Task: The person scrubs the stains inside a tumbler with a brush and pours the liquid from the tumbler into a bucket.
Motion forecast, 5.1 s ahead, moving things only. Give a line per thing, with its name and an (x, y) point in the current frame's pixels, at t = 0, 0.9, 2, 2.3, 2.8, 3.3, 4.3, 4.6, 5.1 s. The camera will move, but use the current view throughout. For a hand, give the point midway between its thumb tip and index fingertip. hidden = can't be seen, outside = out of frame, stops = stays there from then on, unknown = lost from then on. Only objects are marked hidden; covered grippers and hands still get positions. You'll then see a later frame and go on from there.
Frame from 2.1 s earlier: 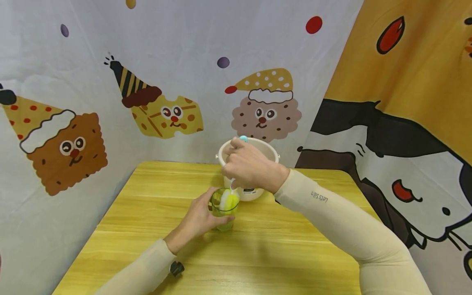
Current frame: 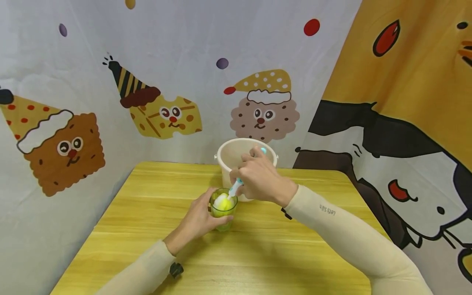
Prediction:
yellow sponge brush with blue handle: (239, 183) (229, 181) (234, 180) (234, 180) (234, 183) (232, 185) (225, 189) (226, 186) (226, 183)
right hand: (236, 190) (229, 179) (236, 181) (237, 183) (236, 188) (232, 189) (226, 190) stops

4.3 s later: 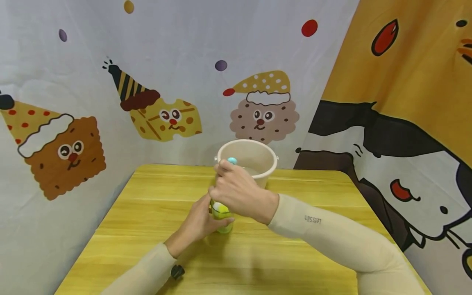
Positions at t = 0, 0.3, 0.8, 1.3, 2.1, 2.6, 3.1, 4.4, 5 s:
yellow sponge brush with blue handle: (225, 190) (226, 188) (225, 184) (227, 182) (229, 182) (232, 181) (235, 182) (227, 189) (223, 188)
right hand: (225, 191) (225, 190) (226, 188) (227, 182) (232, 178) (236, 182) (237, 183) (228, 191) (223, 188)

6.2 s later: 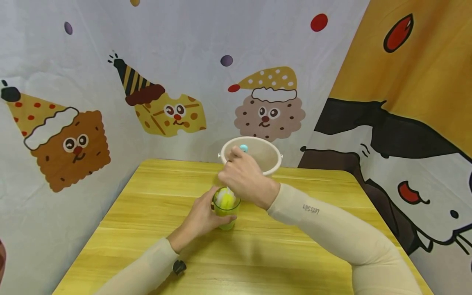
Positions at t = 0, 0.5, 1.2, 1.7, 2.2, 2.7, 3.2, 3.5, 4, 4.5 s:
yellow sponge brush with blue handle: (232, 179) (238, 179) (237, 181) (238, 181) (243, 182) (249, 180) (255, 178) (261, 178) (268, 183) (274, 194)
right hand: (236, 180) (241, 179) (239, 183) (239, 189) (240, 192) (245, 191) (252, 187) (260, 184) (266, 185) (277, 199)

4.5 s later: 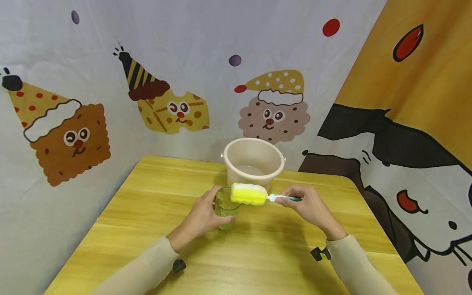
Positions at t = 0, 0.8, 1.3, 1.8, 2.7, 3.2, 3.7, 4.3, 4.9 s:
yellow sponge brush with blue handle: (280, 197) (308, 207) (319, 205) (320, 204) (316, 213) (317, 215) (317, 215) hidden hidden
right hand: (281, 202) (311, 210) (323, 208) (326, 208) (321, 216) (320, 203) (305, 184) (288, 166) (278, 157)

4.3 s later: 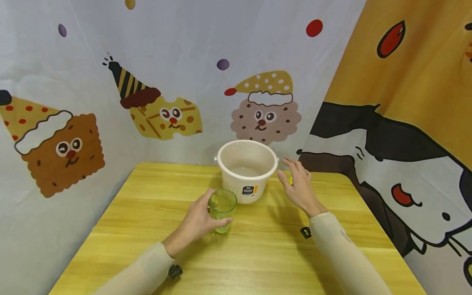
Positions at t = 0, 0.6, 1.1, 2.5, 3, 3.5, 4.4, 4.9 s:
green translucent tumbler: (222, 211) (222, 211) (223, 212) (223, 211) (222, 211) (219, 203) (208, 173) (208, 161)
left hand: (228, 208) (228, 209) (229, 209) (228, 211) (226, 212) (224, 203) (212, 176) (208, 162)
right hand: (281, 166) (271, 158) (264, 155) stops

